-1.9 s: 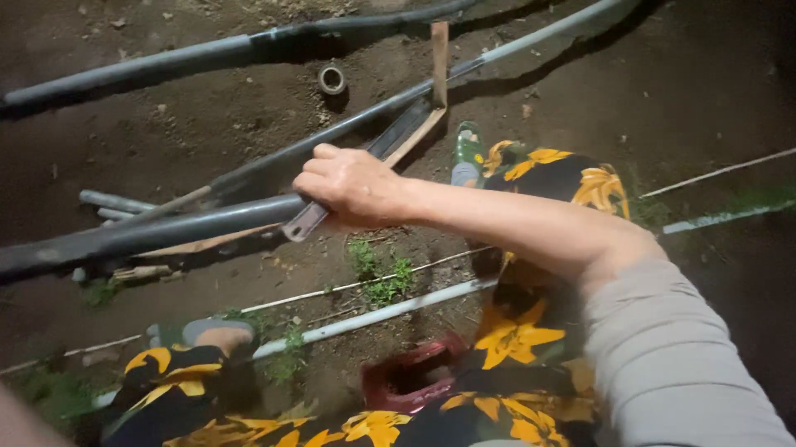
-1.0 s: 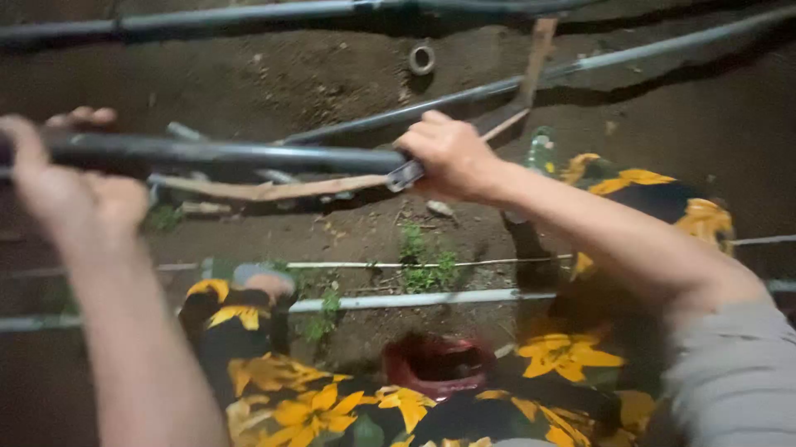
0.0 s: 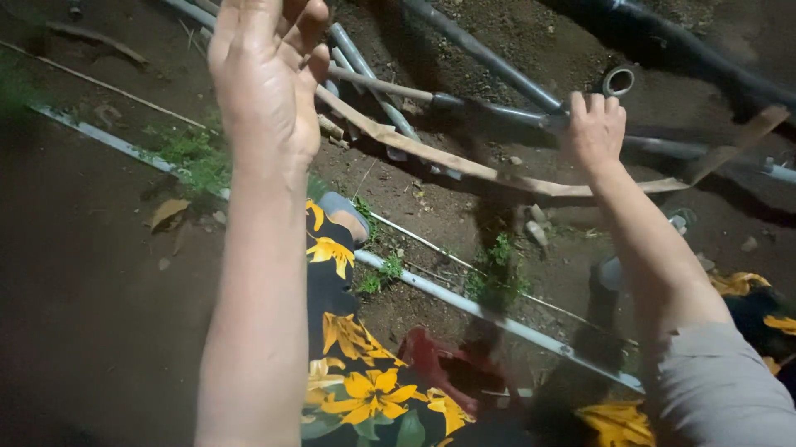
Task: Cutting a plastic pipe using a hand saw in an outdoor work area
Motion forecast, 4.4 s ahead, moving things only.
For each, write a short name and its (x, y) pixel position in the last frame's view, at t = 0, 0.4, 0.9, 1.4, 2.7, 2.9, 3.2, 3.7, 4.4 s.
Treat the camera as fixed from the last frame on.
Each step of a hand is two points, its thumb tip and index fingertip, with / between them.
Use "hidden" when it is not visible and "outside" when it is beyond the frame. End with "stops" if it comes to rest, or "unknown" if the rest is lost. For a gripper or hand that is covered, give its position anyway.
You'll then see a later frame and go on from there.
metal saw blade: (563, 206) (538, 213) (502, 216) (474, 190) (463, 204) (492, 223) (491, 180) (582, 157) (611, 202)
black pipe with green hose end: (454, 34) (444, 59) (444, 59) (444, 59) (444, 59) (444, 59) (444, 59) (431, 60) (464, 85)
short gray PVC pipe: (369, 81) (369, 81) (369, 81) (369, 81) (392, 127) (376, 130) (334, 50) (226, 68) (335, 59)
left hand: outside outside outside (284, 32)/(300, 21) (296, 40)/(290, 16) (395, 121)/(373, 62) (338, 26)/(282, 25) (280, 23)/(256, 10) (371, 35)/(347, 21)
right hand: (564, 124)/(577, 105) (496, 197)/(498, 194) (462, 192)/(463, 176) (421, 171)/(427, 173) (423, 175)/(427, 178) (455, 197)/(447, 197) (461, 217)/(450, 202) (521, 121)/(536, 107) (559, 203)/(575, 190)

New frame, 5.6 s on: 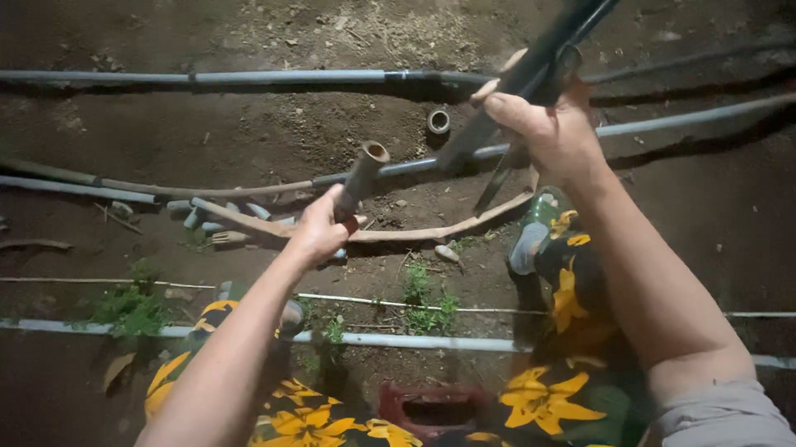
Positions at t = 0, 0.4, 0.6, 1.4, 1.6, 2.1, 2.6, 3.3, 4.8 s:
metal saw blade: (522, 139) (519, 148) (526, 145) (541, 133) (535, 134) (525, 141) (502, 158) (445, 165) (422, 162)
black pipe with green hose end: (566, 34) (578, 44) (588, 37) (580, 47) (575, 49) (554, 45) (515, 66) (365, 108) (333, 122)
short gray PVC pipe: (348, 199) (378, 215) (383, 214) (392, 210) (387, 217) (388, 205) (334, 165) (229, 168) (235, 160)
left hand: (359, 218)/(354, 206) (385, 227)/(388, 210) (393, 227)/(395, 212) (413, 216)/(414, 189) (407, 214)/(413, 187) (404, 216)/(402, 182) (333, 180)/(340, 142) (142, 177)/(152, 192) (179, 166)/(158, 161)
right hand: (488, 99)/(500, 74) (492, 108)/(506, 78) (500, 108)/(511, 78) (521, 88)/(534, 67) (519, 85)/(532, 61) (492, 102)/(503, 82) (461, 129)/(470, 112) (442, 177)/(445, 160) (425, 132)/(423, 128)

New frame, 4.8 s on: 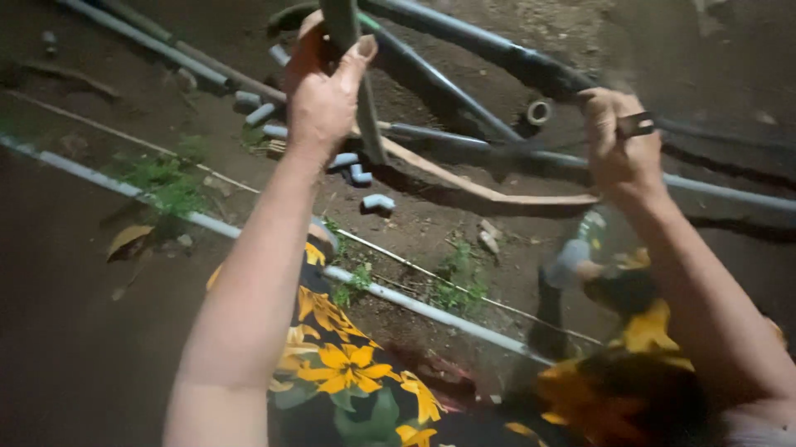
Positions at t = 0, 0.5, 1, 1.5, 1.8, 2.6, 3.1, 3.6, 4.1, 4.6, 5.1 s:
metal saw blade: (566, 137) (595, 127) (552, 143) (480, 132) (514, 131) (574, 96) (539, 112) (518, 126) (502, 146) (549, 123) (549, 100)
short gray PVC pipe: (354, 68) (349, 131) (346, 161) (346, 161) (346, 161) (346, 161) (346, 161) (344, 157) (347, 181) (345, 161) (345, 161)
left hand: (366, 39)/(347, 25) (351, 100)/(338, 119) (491, 139)/(487, 158) (454, 117)/(444, 139) (514, 134)/(504, 149) (437, 184)/(438, 177) (438, 173)/(441, 168) (361, 172)/(355, 163) (367, 173)/(351, 175) (384, 115)/(382, 111) (448, 72)/(423, 92)
right hand: (593, 106)/(580, 104) (672, 86)/(628, 124) (638, 111)/(578, 132) (551, 181)/(566, 143) (569, 166)/(559, 148) (623, 173)/(623, 141) (602, 181)/(594, 144) (584, 189)/(576, 154) (572, 196)/(560, 165) (580, 174)/(576, 155) (592, 171)/(587, 157)

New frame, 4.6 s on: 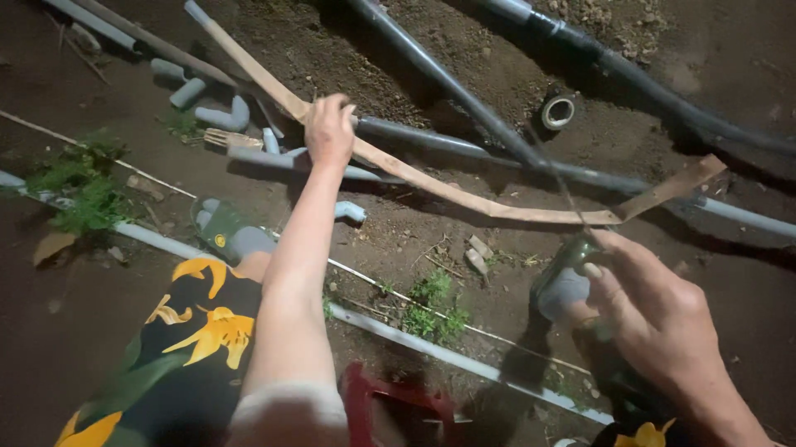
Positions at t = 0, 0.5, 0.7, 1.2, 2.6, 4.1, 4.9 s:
metal saw blade: (562, 186) (568, 150) (567, 145) (593, 164) (617, 202) (719, 252) (499, 209)
black pipe with green hose end: (423, 62) (421, 61) (421, 62) (485, 160) (317, 141) (480, 183) (434, 132)
left hand: (349, 105)/(346, 99) (438, 48)/(406, 67) (435, 53)/(420, 75) (548, 207)/(526, 210) (316, 199)/(305, 153) (472, 179)/(461, 151) (423, 139)/(414, 106)
right hand: (594, 279)/(593, 242) (612, 280)/(609, 248) (619, 279)/(614, 242) (601, 280)/(631, 233) (643, 277)/(647, 254) (665, 287)/(755, 228) (521, 328)/(515, 281)

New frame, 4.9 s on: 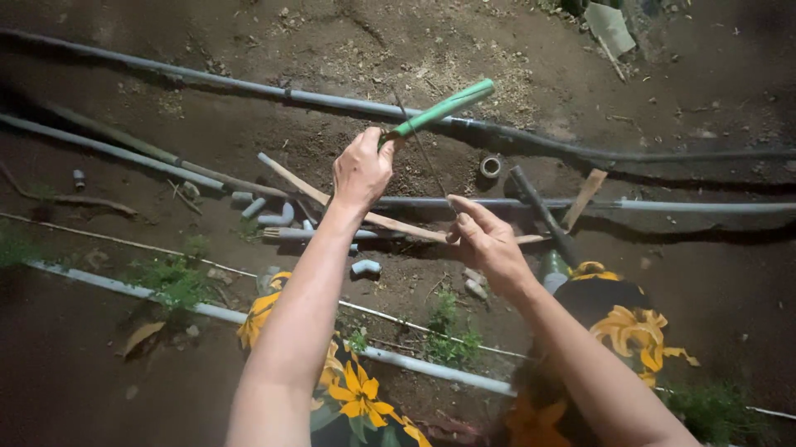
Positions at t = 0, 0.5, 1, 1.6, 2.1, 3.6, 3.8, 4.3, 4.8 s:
metal saw blade: (425, 155) (421, 157) (421, 150) (422, 144) (421, 157) (437, 158) (440, 133) (441, 148) (438, 154)
black pipe with green hose end: (392, 134) (399, 138) (402, 141) (410, 147) (398, 134) (417, 140) (430, 157) (425, 151) (416, 142)
left hand: (390, 145)/(384, 136) (403, 147)/(391, 139) (410, 154)/(399, 147) (411, 155)/(399, 150) (405, 145)/(390, 136) (422, 156)/(412, 146) (436, 167)/(428, 154) (428, 156)/(418, 146) (423, 154)/(411, 145)
right hand: (457, 215)/(449, 196) (452, 211)/(444, 193) (455, 211)/(447, 193) (454, 209)/(444, 191) (455, 212)/(446, 195) (465, 215)/(457, 197) (467, 196)/(459, 180) (466, 207)/(456, 192) (464, 212)/(457, 195)

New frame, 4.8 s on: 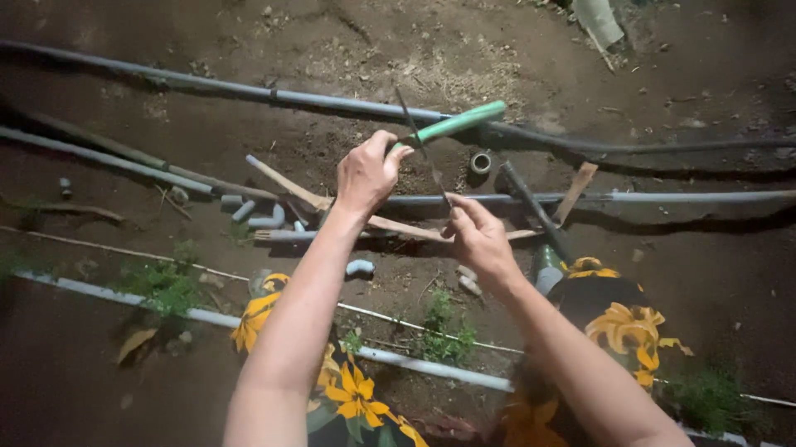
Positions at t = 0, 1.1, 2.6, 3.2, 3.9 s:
black pipe with green hose end: (403, 142) (405, 146) (423, 156) (419, 154) (411, 143)
left hand: (410, 154)/(398, 145) (412, 154)/(400, 144) (424, 161)/(414, 151) (424, 161)/(414, 151) (414, 155)/(404, 143)

